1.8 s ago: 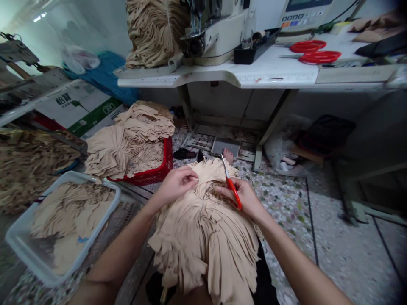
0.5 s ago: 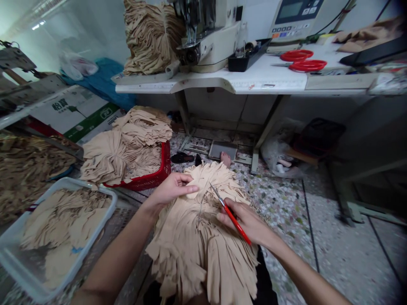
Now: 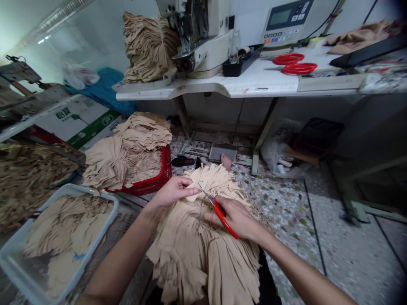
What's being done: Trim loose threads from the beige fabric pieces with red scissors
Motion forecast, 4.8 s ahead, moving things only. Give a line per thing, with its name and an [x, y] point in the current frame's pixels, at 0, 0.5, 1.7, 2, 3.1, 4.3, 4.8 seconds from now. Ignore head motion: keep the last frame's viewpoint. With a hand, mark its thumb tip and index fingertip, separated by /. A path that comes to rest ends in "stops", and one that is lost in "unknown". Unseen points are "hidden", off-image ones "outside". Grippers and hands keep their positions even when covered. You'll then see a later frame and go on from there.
red-handled scissors: [218, 210] [215, 208] [227, 203] [224, 202] [222, 183] [217, 206] [219, 202]
left hand: [200, 192]/[199, 193] [199, 191]/[198, 193] [186, 219]/[183, 222] [187, 181]/[185, 182] [200, 196]/[193, 194] [197, 187]/[197, 188] [198, 187]/[198, 189]
right hand: [208, 215]/[220, 213] [208, 212]/[221, 214] [215, 210]/[230, 211] [213, 210]/[227, 211] [200, 193]/[213, 189] [209, 211]/[221, 209] [210, 207]/[225, 210]

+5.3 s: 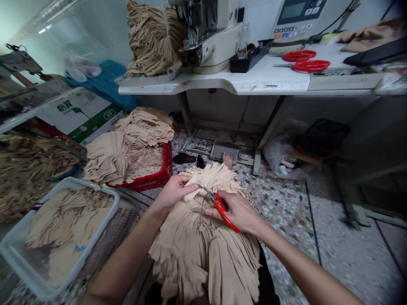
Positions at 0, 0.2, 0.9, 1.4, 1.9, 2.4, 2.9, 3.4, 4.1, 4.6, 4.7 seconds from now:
red-handled scissors: [219, 204] [218, 202] [215, 204] [230, 197] [212, 184] [246, 193] [224, 205] [222, 204] [221, 204] [229, 206] [229, 205]
left hand: [201, 187]/[202, 187] [201, 188]/[202, 188] [203, 197]/[200, 201] [187, 202]/[185, 204] [205, 175]/[205, 168] [195, 180]/[196, 178] [207, 187]/[205, 188] [207, 190]/[206, 191] [209, 194]/[206, 196] [196, 189]/[196, 187] [193, 188]/[192, 187]
right hand: [211, 209]/[223, 208] [210, 208]/[224, 209] [206, 211]/[221, 210] [218, 206]/[232, 206] [211, 185]/[214, 185] [233, 193]/[245, 198] [214, 209]/[227, 210] [213, 209]/[228, 213] [210, 210]/[225, 213] [219, 211]/[234, 214] [219, 211]/[233, 214]

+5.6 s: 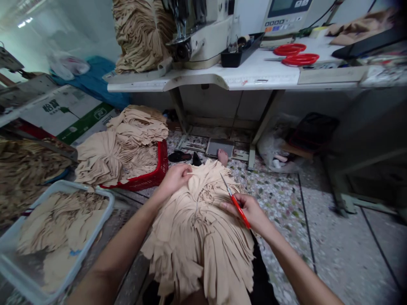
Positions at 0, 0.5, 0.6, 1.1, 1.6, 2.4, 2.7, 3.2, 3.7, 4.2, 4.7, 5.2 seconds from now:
red-handled scissors: [235, 201] [222, 195] [225, 185] [241, 164] [253, 166] [215, 204] [211, 202] [218, 204] [215, 197] [213, 171] [299, 170] [277, 195]
left hand: [192, 176]/[192, 175] [197, 182]/[193, 181] [201, 186]/[196, 184] [197, 194]/[194, 194] [210, 187]/[207, 185] [200, 180]/[199, 180] [199, 181]/[198, 181] [201, 181]/[199, 183] [196, 192]/[194, 194] [191, 177]/[193, 176] [200, 175]/[199, 171] [198, 178]/[195, 178]
right hand: [221, 206]/[238, 209] [210, 201]/[221, 203] [209, 193]/[219, 196] [219, 169]/[231, 172] [235, 170]/[244, 172] [205, 202]/[210, 218] [200, 203]/[209, 212] [206, 202]/[214, 216] [204, 202]/[217, 209] [212, 170]/[213, 170] [277, 171]/[288, 175] [261, 193]/[268, 201]

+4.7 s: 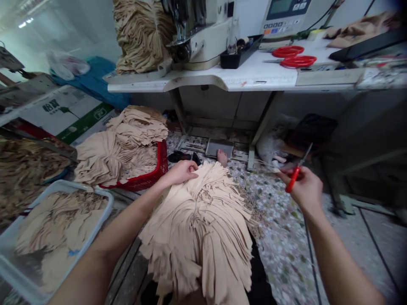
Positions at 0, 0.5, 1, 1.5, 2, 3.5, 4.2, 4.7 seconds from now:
red-handled scissors: [297, 170] [275, 195] [222, 205] [216, 205] [214, 203] [225, 197] [217, 166] [237, 168]
left hand: [199, 175]/[199, 171] [197, 178]/[194, 178] [196, 180]/[192, 178] [200, 182]/[198, 184] [200, 183]/[199, 186] [196, 180]/[198, 179] [192, 190]/[191, 187] [204, 183]/[202, 182]
right hand: [275, 172]/[286, 175] [259, 193]/[266, 201] [213, 202]/[218, 218] [205, 204]/[213, 211] [203, 208]/[217, 215] [213, 202]/[225, 209] [199, 170]/[210, 171] [215, 171]/[225, 174]

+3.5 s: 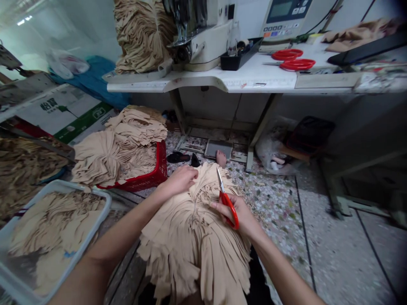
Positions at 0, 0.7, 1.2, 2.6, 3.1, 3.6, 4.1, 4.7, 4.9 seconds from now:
red-handled scissors: [225, 198] [217, 167] [236, 169] [214, 204] [229, 192] [211, 177] [252, 178] [241, 186] [231, 182]
left hand: [195, 181]/[197, 180] [192, 192]/[191, 188] [204, 184]/[202, 183] [203, 187]/[201, 190] [177, 212]/[172, 213] [196, 180]/[199, 181] [195, 192]/[192, 190] [205, 180]/[199, 181] [208, 192]/[201, 192]
right hand: [212, 203]/[224, 211] [199, 171]/[209, 172] [215, 172]/[224, 175] [204, 206]/[211, 213] [216, 197]/[227, 203] [202, 185]/[209, 183] [236, 183]/[244, 183] [223, 193]/[232, 192] [211, 191]/[222, 187]

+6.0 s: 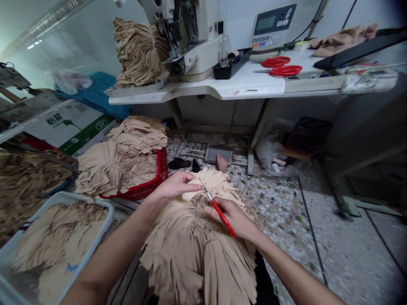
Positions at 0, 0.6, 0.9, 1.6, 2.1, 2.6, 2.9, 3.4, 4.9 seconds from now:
red-handled scissors: [216, 207] [217, 211] [217, 209] [220, 191] [251, 194] [234, 187] [226, 183] [228, 184] [221, 213]
left hand: [204, 189]/[204, 189] [206, 197]/[206, 197] [203, 203]/[201, 204] [192, 185]/[196, 183] [192, 189]/[190, 188] [204, 189]/[201, 187] [205, 194]/[202, 192] [210, 196]/[206, 198] [206, 194]/[204, 196]
right hand: [206, 211]/[217, 216] [205, 214]/[215, 219] [206, 216]/[221, 220] [207, 201]/[217, 201] [235, 196]/[243, 204] [217, 195]/[226, 193] [206, 191]/[216, 189] [209, 192]/[219, 189] [211, 220]/[223, 223]

